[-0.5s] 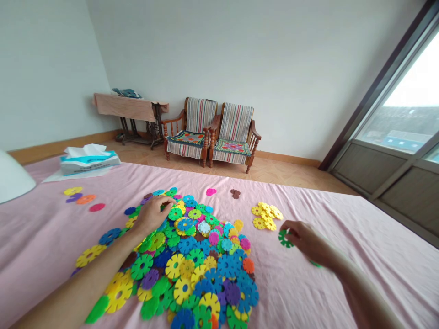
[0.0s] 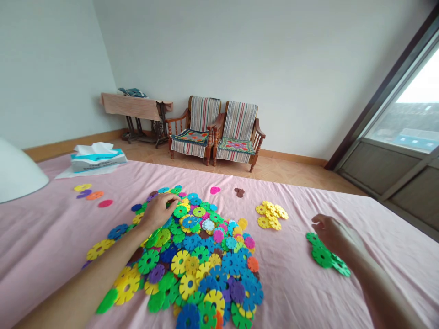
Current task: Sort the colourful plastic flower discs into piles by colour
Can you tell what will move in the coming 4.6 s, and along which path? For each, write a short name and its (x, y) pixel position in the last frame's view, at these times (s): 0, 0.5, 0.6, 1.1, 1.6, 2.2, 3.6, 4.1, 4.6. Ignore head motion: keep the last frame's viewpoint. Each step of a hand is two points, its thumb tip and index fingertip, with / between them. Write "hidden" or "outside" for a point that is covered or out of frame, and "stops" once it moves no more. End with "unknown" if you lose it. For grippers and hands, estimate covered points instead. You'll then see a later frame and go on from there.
light blue flower disc: hidden hidden hidden hidden hidden hidden (251, 222) (235, 198) (213, 216)
left hand: (178, 201)/(180, 202) (178, 201)/(181, 203) (178, 201)/(181, 203) (178, 202)/(181, 204) (178, 202)/(181, 204) (177, 202)/(182, 204) (178, 201)/(182, 203) (177, 202)/(181, 204) (209, 214)/(209, 217)
right hand: (314, 225)/(311, 224) outside/(185, 273) (198, 328)/(187, 269) (224, 265)/(219, 260) (202, 254)/(187, 243) (202, 252)/(189, 245) (253, 219)/(252, 222) (236, 195)/(239, 199) (217, 214)/(216, 216)

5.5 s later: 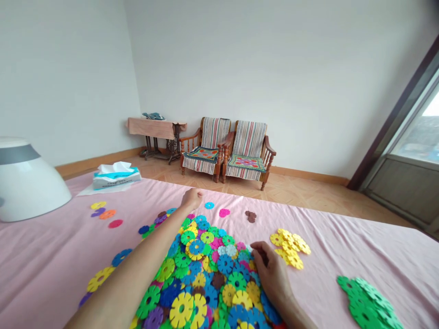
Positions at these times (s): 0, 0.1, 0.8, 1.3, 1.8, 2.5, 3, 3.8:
light blue flower disc: hidden hidden (171, 207) (210, 200) (210, 206) (210, 206) (210, 206) hidden
light blue flower disc: hidden hidden hidden hidden hidden (199, 211) (200, 212) (211, 203)
left hand: (205, 197)/(203, 194) (197, 197)/(196, 194) (174, 205)/(172, 204) (207, 199)/(204, 197) (207, 204)/(205, 201) (204, 217)/(203, 213) (205, 217)/(205, 214) (210, 201)/(207, 198)

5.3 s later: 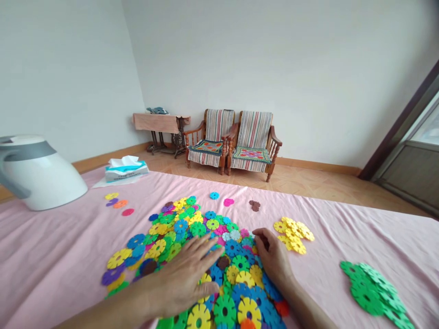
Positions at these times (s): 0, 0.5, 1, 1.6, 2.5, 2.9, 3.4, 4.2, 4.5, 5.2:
blue flower disc: hidden hidden hidden hidden (234, 251) (254, 237) (259, 238) (311, 211) (314, 213) (314, 214)
left hand: (219, 291)/(225, 250) (214, 242)/(216, 242) (201, 237)/(207, 234) (200, 229)/(203, 233) (203, 239)/(208, 237) (203, 238)/(208, 235) (204, 237)/(208, 237) (203, 238)/(207, 237) (203, 238)/(207, 237) (207, 247)/(211, 241)
right hand: (256, 237)/(253, 238) (256, 236)/(252, 239) (256, 237)/(253, 238) (256, 236)/(252, 239) (236, 256)/(231, 243) (258, 231)/(255, 239) (264, 230)/(261, 237) (317, 210)/(314, 213) (325, 214)/(324, 210) (234, 259)/(229, 247)

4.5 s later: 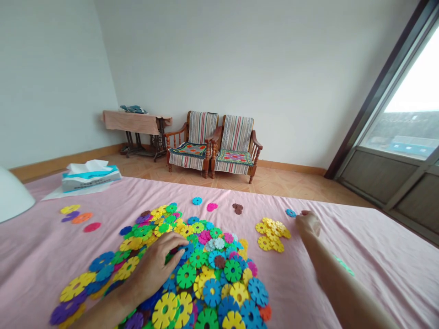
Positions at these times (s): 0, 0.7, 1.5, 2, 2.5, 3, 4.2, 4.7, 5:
light blue flower disc: hidden hidden (224, 255) (196, 210) (197, 200) (198, 202) (198, 202) hidden hidden
light blue flower disc: hidden hidden hidden hidden hidden hidden (227, 257) (198, 202) (197, 199)
left hand: (184, 249)/(189, 247) (188, 259)/(193, 251) (198, 259)/(202, 252) (194, 206)/(193, 209) (195, 196)/(192, 194) (196, 201)/(195, 201) (212, 261)/(217, 251) (198, 200)/(197, 202) (195, 194)/(192, 192)
right hand: (300, 213)/(299, 209) (217, 267)/(212, 256) (225, 248)/(224, 254) (243, 233)/(241, 233) (242, 237)/(239, 237) (243, 237)/(239, 237) (228, 249)/(233, 250) (243, 233)/(242, 241) (241, 237)/(240, 246)

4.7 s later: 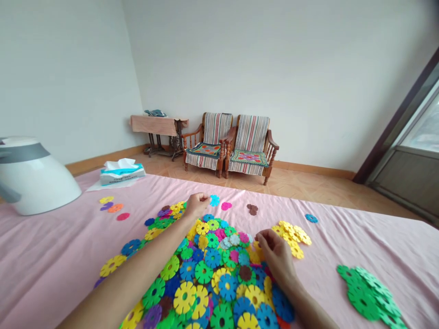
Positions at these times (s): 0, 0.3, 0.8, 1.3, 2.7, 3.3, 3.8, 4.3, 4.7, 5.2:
light blue flower disc: hidden hidden hidden hidden (238, 267) (211, 194) (213, 197) stops
left hand: (213, 197)/(212, 199) (210, 191)/(207, 190) (216, 196)/(214, 195) (237, 253)/(246, 257) (234, 275)/(241, 264) (209, 189)/(206, 188) (208, 192)/(204, 191) (241, 245)/(244, 244) (249, 269)/(248, 254) (242, 245)/(245, 242)

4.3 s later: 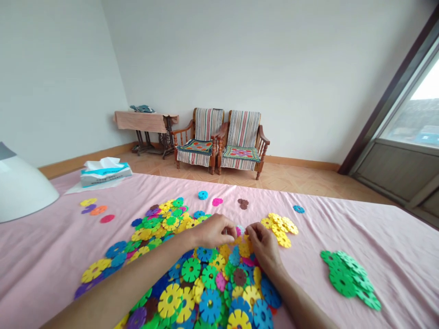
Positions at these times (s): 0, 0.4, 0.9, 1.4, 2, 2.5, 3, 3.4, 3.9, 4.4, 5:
light blue flower disc: hidden hidden (236, 242) (202, 191) (202, 195) stops
left hand: (231, 240)/(234, 239) (239, 263)/(238, 248) (232, 240)/(234, 237) (201, 187)/(199, 186) (198, 189)/(195, 188) (189, 206)/(189, 209) (213, 245)/(213, 226) (231, 270)/(235, 245) (230, 266)/(237, 252) (199, 228)/(209, 229) (199, 255)/(204, 250)

